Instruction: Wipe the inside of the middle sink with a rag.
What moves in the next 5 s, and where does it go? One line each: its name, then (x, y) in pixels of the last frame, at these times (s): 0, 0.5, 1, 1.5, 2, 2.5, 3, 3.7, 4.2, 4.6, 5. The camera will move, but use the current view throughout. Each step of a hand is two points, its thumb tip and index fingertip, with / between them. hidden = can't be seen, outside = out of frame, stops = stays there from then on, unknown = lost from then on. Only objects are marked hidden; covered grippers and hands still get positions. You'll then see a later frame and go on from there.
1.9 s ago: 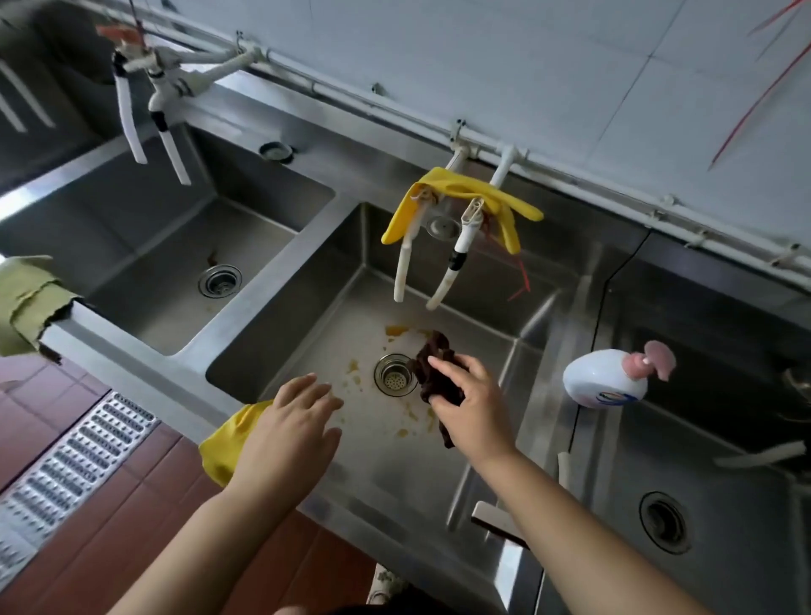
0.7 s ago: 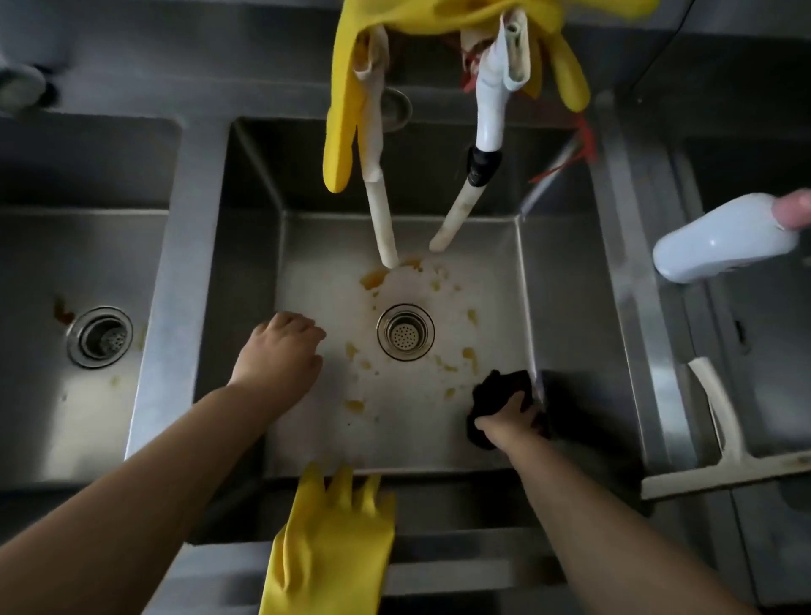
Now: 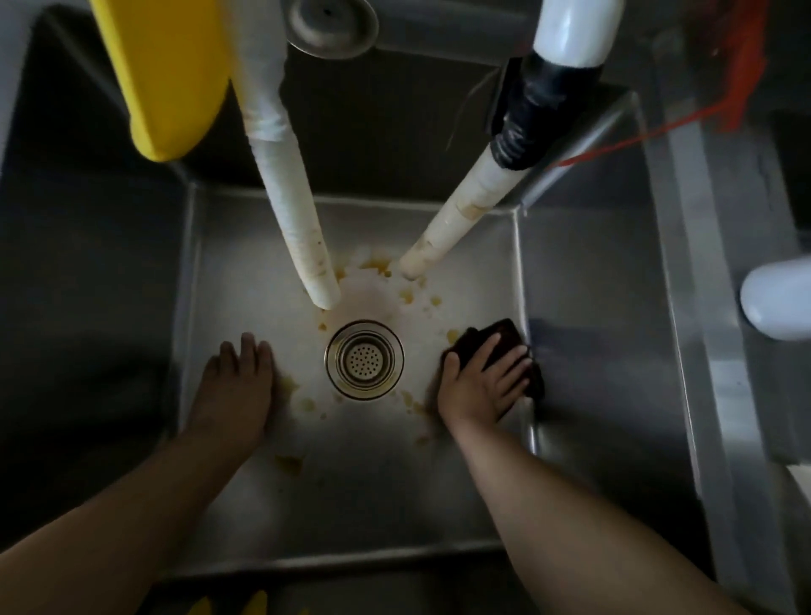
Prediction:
dark brown rag: (494, 364) (482, 233) (476, 345) (443, 414) (448, 239) (426, 313) (407, 462) (427, 252) (375, 254) (364, 264) (351, 228)
left hand: (257, 413)/(261, 336) (265, 419)/(262, 334) (261, 422)/(262, 337) (260, 421)/(263, 337) (261, 421)/(261, 336) (258, 423)/(262, 336) (258, 425)/(261, 337) (250, 406)/(257, 334) (250, 410)/(257, 333) (247, 403)/(254, 333) (249, 393)/(255, 330)
right hand: (451, 357)/(498, 338) (446, 246)/(467, 210) (440, 371)/(456, 326) (396, 436)/(435, 388) (400, 261)/(432, 227) (409, 362)/(403, 313) (394, 535)/(372, 474) (384, 278)/(411, 232) (362, 296)/(358, 250) (338, 294)/(351, 240) (329, 260)/(325, 212)

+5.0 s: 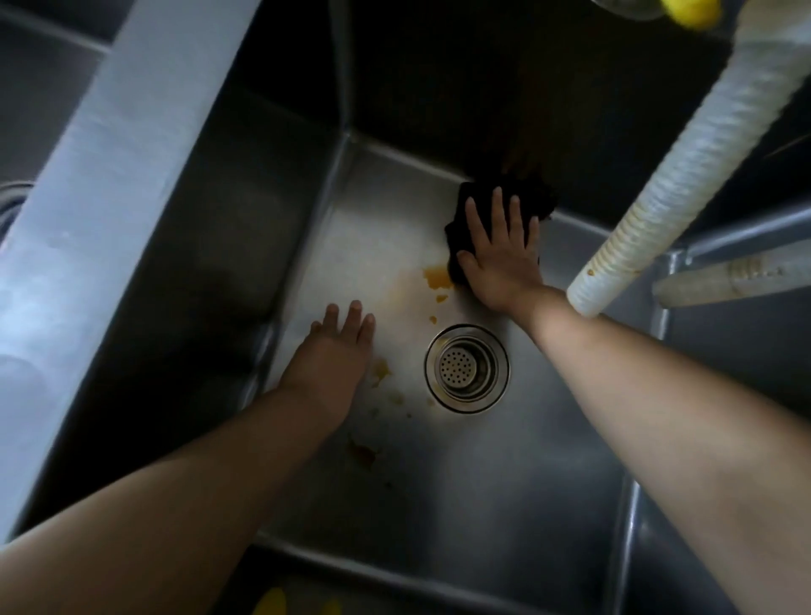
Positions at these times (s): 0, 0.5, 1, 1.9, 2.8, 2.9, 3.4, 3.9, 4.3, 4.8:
dark brown rag: (497, 226) (433, 316) (452, 234) (385, 303) (343, 326) (343, 305) (364, 181) (278, 418) (267, 472) (416, 298)
left hand: (345, 368)/(370, 304) (347, 338)/(366, 276) (207, 183)/(280, 145) (200, 182)/(256, 188) (201, 156)/(283, 160) (204, 160)/(280, 162) (202, 157)/(272, 172) (178, 156)/(268, 121) (187, 168)/(255, 182) (195, 169)/(251, 187)
right hand: (460, 253)/(474, 200) (405, 355)/(405, 294) (420, 267)/(427, 208) (374, 361)/(360, 299) (324, 383)/(312, 326) (331, 358)/(317, 300) (324, 225)/(334, 167) (251, 496)/(242, 433) (286, 561)/(246, 522) (391, 341)/(390, 284)

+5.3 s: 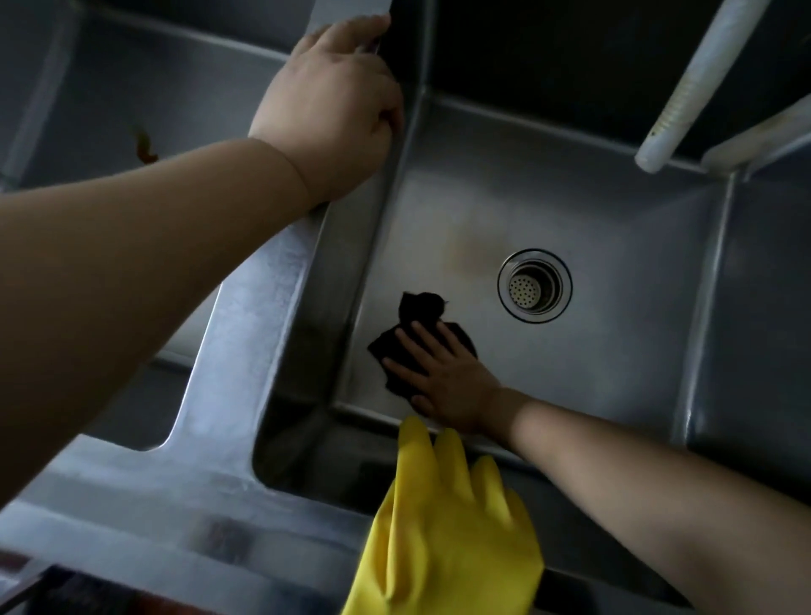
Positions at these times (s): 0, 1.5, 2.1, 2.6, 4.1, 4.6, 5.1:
dark brown rag: (419, 345) (530, 384) (567, 379) (579, 408) (534, 274) (520, 283) (530, 279)
left hand: (379, 107)/(391, 113) (451, 317)/(473, 298) (436, 348)/(482, 304) (439, 350)/(485, 305) (435, 335)/(483, 299) (443, 341)/(482, 300) (494, 325)/(520, 275)
right hand: (413, 397)/(388, 357) (549, 439)/(514, 398) (535, 425)/(538, 369) (565, 464)/(549, 410) (534, 309)/(533, 295) (522, 298)/(517, 293) (524, 297)/(518, 290)

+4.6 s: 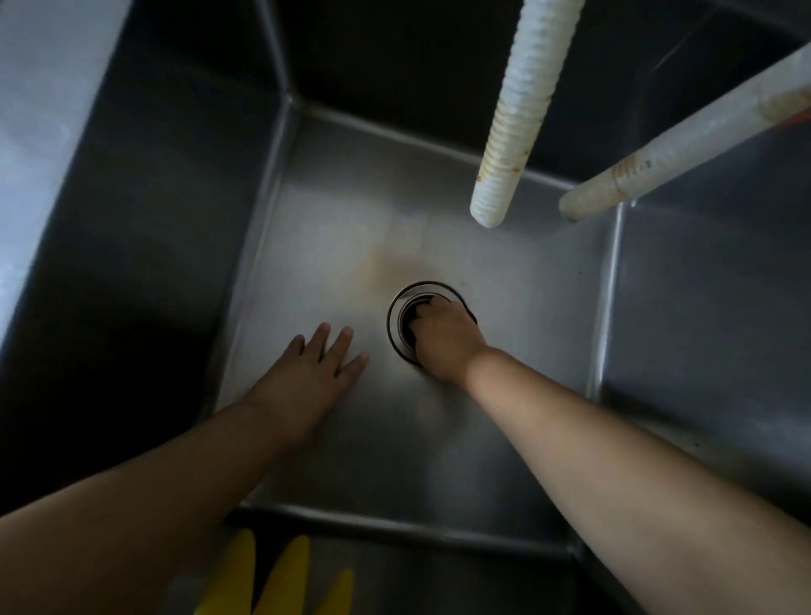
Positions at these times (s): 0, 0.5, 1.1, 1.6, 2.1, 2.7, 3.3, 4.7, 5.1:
dark brown rag: (416, 317) (425, 314) (431, 316) (449, 303) (443, 309) (455, 306) (499, 274) (506, 189) (575, 262)
left hand: (320, 397)/(367, 343) (381, 372)/(409, 312) (385, 373)/(417, 313) (377, 375)/(416, 317) (375, 374)/(413, 319) (375, 378)/(413, 318) (377, 378)/(413, 301) (358, 309)/(355, 256) (361, 313)/(368, 260)
right hand: (417, 336)/(414, 329) (417, 336)/(414, 325) (432, 332)/(422, 330) (440, 346)/(442, 342) (407, 338)/(417, 337) (425, 337)/(418, 329) (512, 293)/(489, 276) (478, 220)/(482, 179) (539, 291)/(558, 249)

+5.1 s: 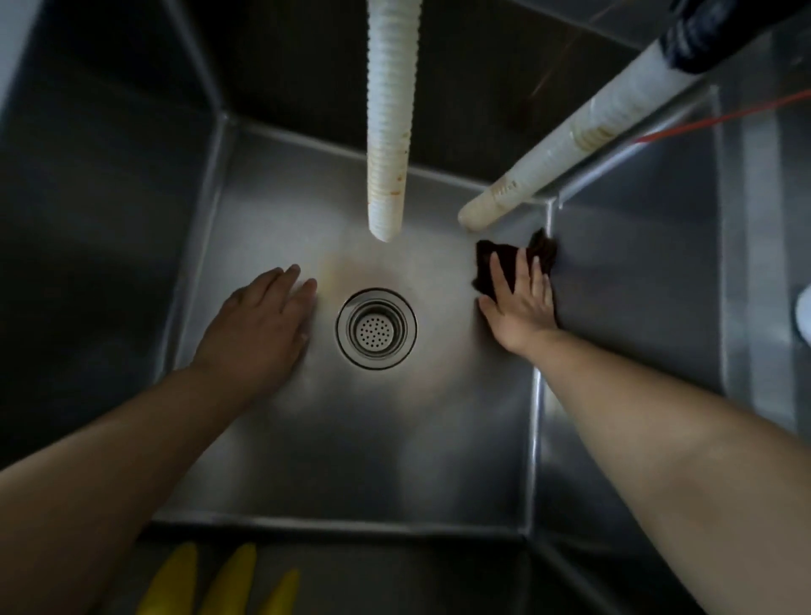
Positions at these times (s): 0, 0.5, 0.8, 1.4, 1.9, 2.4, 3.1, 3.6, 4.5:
dark brown rag: (511, 266) (508, 450) (486, 509) (272, 521) (127, 481) (172, 421) (254, 162) (280, 372) (289, 400)
left hand: (302, 328)/(307, 275) (256, 348)/(263, 274) (207, 347)/(219, 249) outside outside outside outside outside outside
right hand: (480, 296)/(495, 255) (459, 498)/(491, 434) (445, 540)/(485, 492) (262, 531)/(259, 509) (153, 495)/(131, 456) (195, 478)/(149, 456) (227, 210)/(228, 165) (279, 443)/(266, 397) (276, 461)/(270, 406)

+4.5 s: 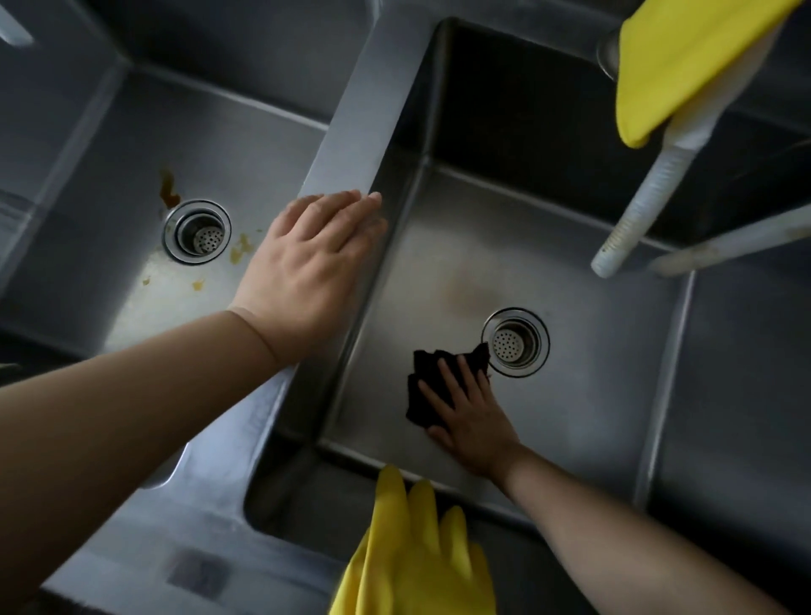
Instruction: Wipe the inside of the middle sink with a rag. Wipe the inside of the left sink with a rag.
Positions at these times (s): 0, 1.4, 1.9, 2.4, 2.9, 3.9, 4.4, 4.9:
dark brown rag: (445, 383) (555, 238) (602, 373) (430, 414) (399, 302) (451, 383) (277, 407) (77, 297)
left hand: (352, 256)/(375, 220) (448, 286)/(461, 244) (417, 265)/(427, 238) (373, 272)/(388, 222) (365, 261)/(379, 242) (324, 297)/(327, 227) outside outside
right hand: (431, 428)/(428, 385) (531, 259)/(549, 225) (566, 398)/(585, 362) (434, 462)/(410, 433) (392, 340)/(385, 302) (449, 400)/(435, 371) (269, 418)/(247, 367) (82, 322)/(43, 256)

